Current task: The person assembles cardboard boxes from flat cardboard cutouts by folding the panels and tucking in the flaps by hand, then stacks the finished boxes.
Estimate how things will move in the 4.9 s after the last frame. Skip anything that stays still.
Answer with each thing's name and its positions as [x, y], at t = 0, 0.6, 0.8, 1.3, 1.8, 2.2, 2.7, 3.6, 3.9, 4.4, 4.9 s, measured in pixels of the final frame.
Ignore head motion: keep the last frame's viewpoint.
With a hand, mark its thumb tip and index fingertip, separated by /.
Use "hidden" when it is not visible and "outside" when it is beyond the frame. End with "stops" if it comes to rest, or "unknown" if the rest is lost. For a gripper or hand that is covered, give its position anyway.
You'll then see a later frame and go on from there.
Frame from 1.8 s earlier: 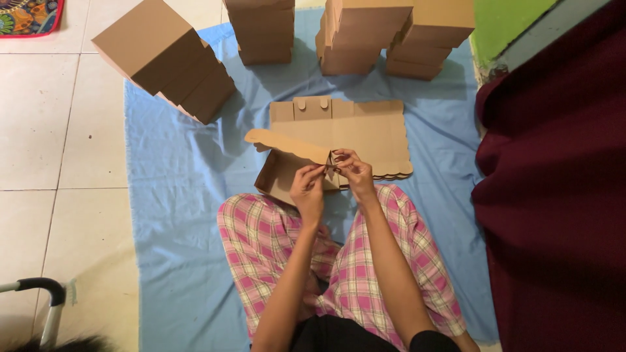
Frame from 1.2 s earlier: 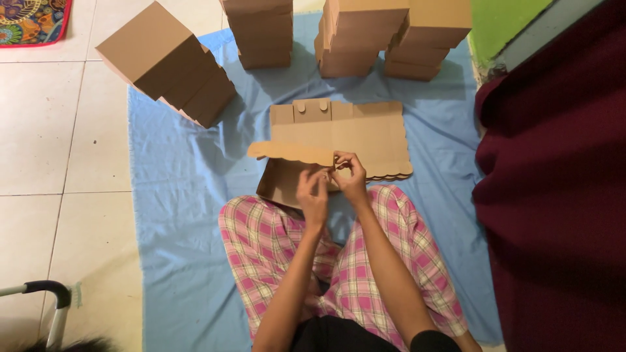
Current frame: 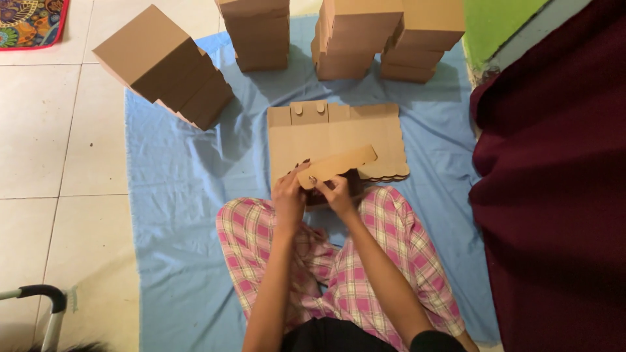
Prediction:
left hand: [305, 176]/[309, 167] [296, 173]/[300, 169] [303, 173]/[306, 170] [307, 173]/[307, 172] [307, 175]/[308, 174] [309, 178]/[308, 176] [308, 176]/[307, 174] [309, 178]/[308, 175] [309, 181]/[308, 178] [313, 180]/[296, 169] [309, 173]/[287, 154]
right hand: [308, 178]/[313, 190] [307, 179]/[324, 191] [316, 173]/[319, 176] [317, 175]/[317, 178] [315, 177]/[316, 179] [320, 177]/[319, 176] [320, 175]/[318, 177] [318, 172]/[319, 170] [318, 175]/[318, 175] [316, 175]/[317, 166] [320, 175]/[316, 163]

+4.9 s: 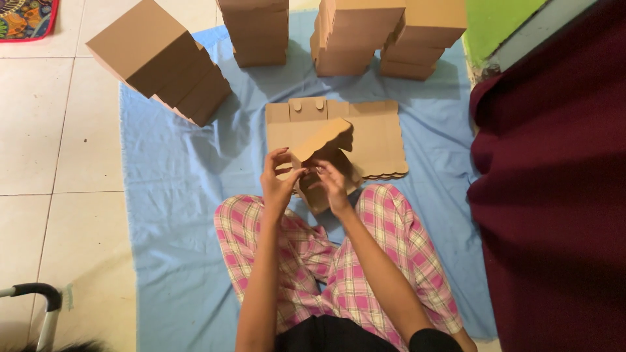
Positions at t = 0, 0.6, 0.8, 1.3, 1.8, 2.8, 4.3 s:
brown cardboard box: [324, 163] [327, 159] [326, 161] [322, 164] [318, 166] [317, 175] [311, 171]
left hand: [307, 169]/[285, 149] [292, 155]/[298, 144] [291, 159]/[298, 145] [284, 171]/[293, 157] [288, 184]/[274, 154] [293, 178]/[280, 169] [297, 180]/[282, 162]
right hand: [318, 170]/[315, 158] [362, 154]/[375, 128] [357, 158]/[360, 129] [351, 173]/[345, 149] [343, 164]/[355, 153] [337, 168]/[344, 169] [333, 168]/[332, 166]

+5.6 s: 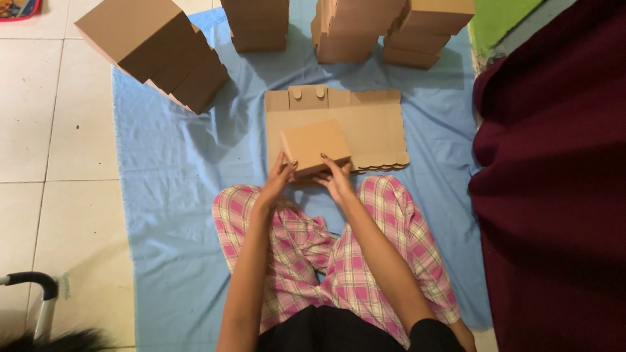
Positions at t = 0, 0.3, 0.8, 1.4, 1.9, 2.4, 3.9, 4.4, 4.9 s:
brown cardboard box: [316, 149] [389, 126] [479, 6] outside outside stops
flat cardboard cutout: [352, 130] [352, 130] [352, 130] [352, 130] [352, 130] [352, 130] [327, 131] stops
left hand: [296, 163]/[283, 149] [302, 172]/[298, 155] [300, 171]/[280, 146] [303, 176]/[280, 150] [306, 175]/[284, 149] [307, 177]/[286, 150] [277, 158]/[278, 161] [276, 157]/[269, 151] [286, 157]/[286, 160]
right hand: [324, 157]/[348, 158] [401, 133]/[417, 151] [508, 22]/[494, 27] outside outside/[457, 1] [415, 74]/[413, 78] [297, 186]/[300, 154] [298, 179]/[295, 152] [296, 172]/[293, 152]

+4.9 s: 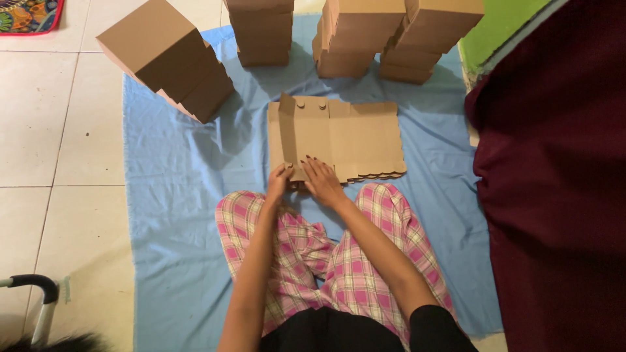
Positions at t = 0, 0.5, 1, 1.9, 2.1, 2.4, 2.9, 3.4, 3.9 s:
left hand: [294, 167]/[294, 170] [277, 161]/[282, 156] [300, 170]/[304, 168] [309, 186]/[308, 168] [309, 187]/[308, 164] [306, 189]/[304, 167] [304, 194]/[303, 174] [310, 192]/[304, 174] [310, 194]/[299, 163]
right hand: [304, 182]/[301, 162] [310, 171]/[302, 162] [317, 164]/[309, 157] [329, 156]/[324, 153] [323, 158]/[319, 156] [311, 167]/[306, 161] [307, 192]/[304, 153] [325, 168]/[318, 160] [327, 158]/[320, 155]

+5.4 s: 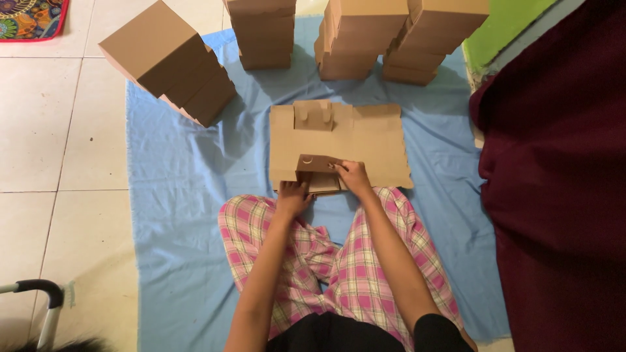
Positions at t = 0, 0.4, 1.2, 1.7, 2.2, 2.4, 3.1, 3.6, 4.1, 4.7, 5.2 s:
flat cardboard cutout: [338, 149] [341, 152] [359, 174] [366, 176] [369, 157] [355, 143] [321, 132] [315, 127] [306, 135] [305, 134] [300, 133]
left hand: [313, 196]/[308, 184] [314, 195]/[308, 181] [319, 195]/[310, 172] [303, 182]/[290, 161] [303, 190]/[299, 167] [300, 186]/[293, 172] [299, 182]/[289, 176] [302, 190]/[303, 186] [311, 198]/[319, 173] [323, 194]/[322, 194] [312, 185]/[310, 185]
right hand: [332, 166]/[337, 175] [336, 168]/[347, 178] [380, 199]/[374, 195] [391, 183]/[417, 172] [415, 167]/[451, 152] [405, 157]/[416, 151] [346, 148]/[370, 130] [348, 168]/[357, 162] [338, 174]/[342, 173] [337, 176]/[340, 173] [328, 176]/[332, 176]

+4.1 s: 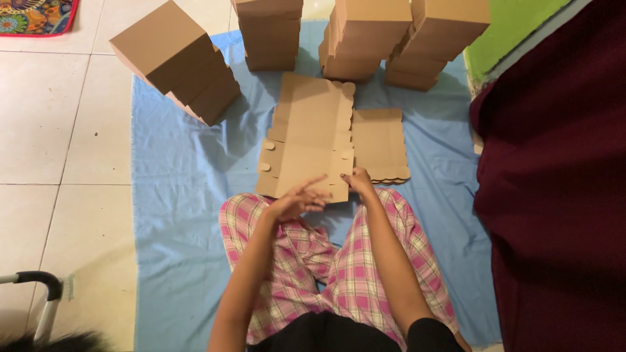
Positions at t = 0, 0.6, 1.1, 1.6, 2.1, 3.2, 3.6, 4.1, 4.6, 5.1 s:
left hand: [315, 199]/[323, 174] [326, 195]/[325, 195] [316, 186]/[313, 186] [312, 186]/[312, 186] [318, 187]/[320, 183] stops
right hand: [341, 175]/[345, 175] [340, 177]/[343, 174] [331, 177]/[335, 177] [327, 179]/[328, 178] [329, 183]/[328, 180] [326, 184]/[324, 182] stops

